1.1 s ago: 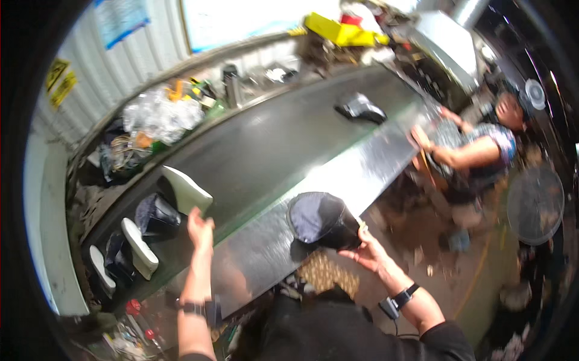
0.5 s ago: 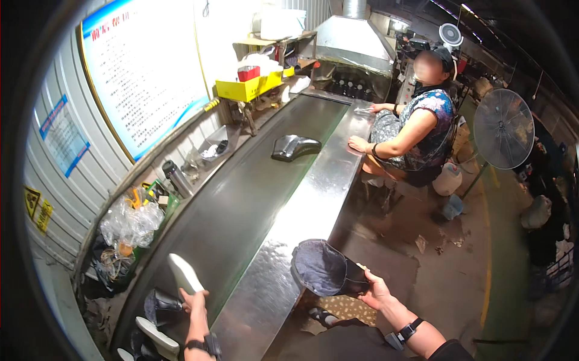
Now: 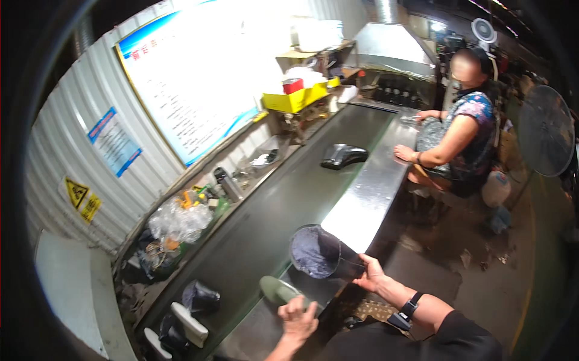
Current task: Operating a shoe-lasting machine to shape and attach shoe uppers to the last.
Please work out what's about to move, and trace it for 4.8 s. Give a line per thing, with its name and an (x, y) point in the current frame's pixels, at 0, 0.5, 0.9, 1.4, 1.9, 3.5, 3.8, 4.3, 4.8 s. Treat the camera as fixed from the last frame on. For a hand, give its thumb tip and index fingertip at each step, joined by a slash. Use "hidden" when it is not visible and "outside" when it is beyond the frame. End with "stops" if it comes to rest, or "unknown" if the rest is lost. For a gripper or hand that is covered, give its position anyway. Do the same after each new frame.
black leather shoe upper: (326, 255) (296, 284) (297, 287) (265, 266) (286, 277) (305, 311) (300, 312) outside hidden
pale green shoe last: (284, 293) (274, 294) (264, 295) hidden hidden (328, 324) (327, 321) outside outside
left hand: (313, 318)/(312, 306) (290, 293)/(286, 286) (291, 303)/(295, 296) (257, 289)/(262, 285) (263, 289)/(269, 293) (285, 296)/(267, 301) (272, 298)/(266, 304) outside unknown
right hand: (360, 253)/(350, 257) (337, 274)/(329, 273) (334, 301)/(321, 281) (330, 273)/(323, 258) (335, 272)/(325, 271) (330, 324)/(321, 306) (332, 318)/(325, 309) (278, 351)/(277, 344) unknown

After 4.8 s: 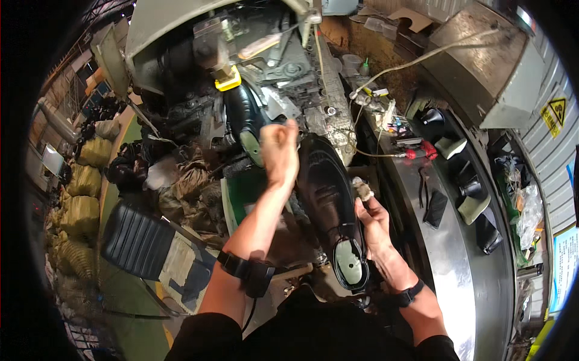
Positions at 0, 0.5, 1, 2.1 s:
black leather shoe upper: (329, 203) (282, 166) (250, 154) (258, 154)
pale green shoe last: (347, 262) (309, 216) (269, 183) (276, 190)
black leather shoe on a green last: (245, 119) (240, 156) hidden hidden
left hand: (293, 129)/(275, 131) (243, 184)/(227, 167) (229, 157)/(239, 155) (234, 157)/(244, 166)
right hand: (356, 203)/(353, 197) (302, 162)/(302, 157) (268, 151)/(267, 147) (274, 148)/(275, 144)

